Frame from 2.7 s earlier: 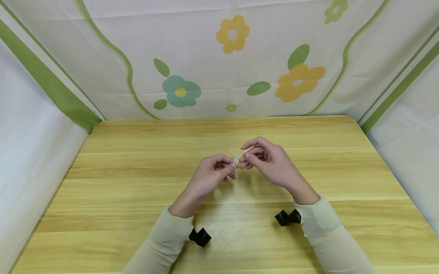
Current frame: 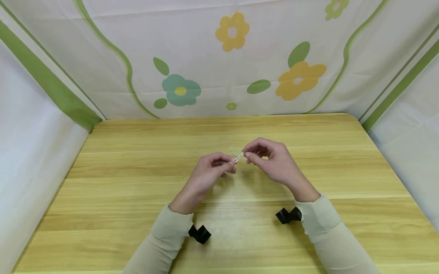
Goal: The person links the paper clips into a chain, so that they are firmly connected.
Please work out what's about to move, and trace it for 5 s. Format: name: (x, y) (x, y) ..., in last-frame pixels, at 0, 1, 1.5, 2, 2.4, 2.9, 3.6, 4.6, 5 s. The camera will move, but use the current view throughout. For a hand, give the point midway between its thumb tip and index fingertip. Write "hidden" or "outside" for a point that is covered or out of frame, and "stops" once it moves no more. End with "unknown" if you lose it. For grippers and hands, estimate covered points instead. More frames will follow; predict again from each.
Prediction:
white paper clip: (236, 159) (239, 167) (233, 168) (233, 168) (232, 168) (233, 169) stops
white paper clip: hidden hidden (257, 161) (258, 162) (257, 162) (256, 155) (251, 149) (247, 156) (245, 155)
right hand: (245, 155) (243, 159) (259, 162) (260, 164) (262, 164) (258, 156) (254, 150) (248, 154) (247, 154)

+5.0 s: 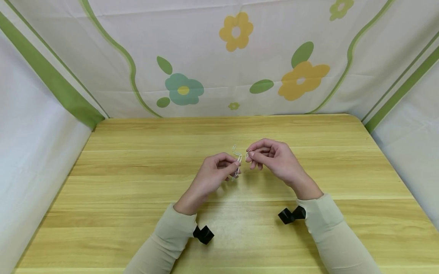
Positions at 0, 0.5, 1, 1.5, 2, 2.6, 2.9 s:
right hand: (250, 154) (250, 154) (247, 156) (246, 160) stops

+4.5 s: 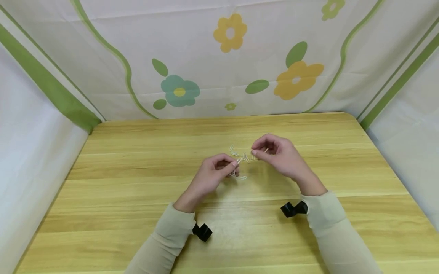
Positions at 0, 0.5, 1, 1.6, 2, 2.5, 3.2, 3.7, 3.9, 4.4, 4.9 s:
white paper clip: (239, 161) (228, 161) (228, 163) (228, 163) (227, 164) (233, 153) (235, 148) (237, 151) (237, 152) stops
white paper clip: hidden (280, 160) (280, 160) (248, 157) (246, 157) (248, 149) (245, 145) (243, 147) (241, 148) (238, 149) (238, 152)
left hand: (238, 165) (229, 165) (229, 169) (229, 169) (229, 167) (233, 158) (235, 154) (237, 156) stops
right hand: (254, 152) (281, 156) (281, 160) (250, 158) (247, 157) (247, 151) (246, 145) (243, 147) (242, 148) (240, 150) (239, 154)

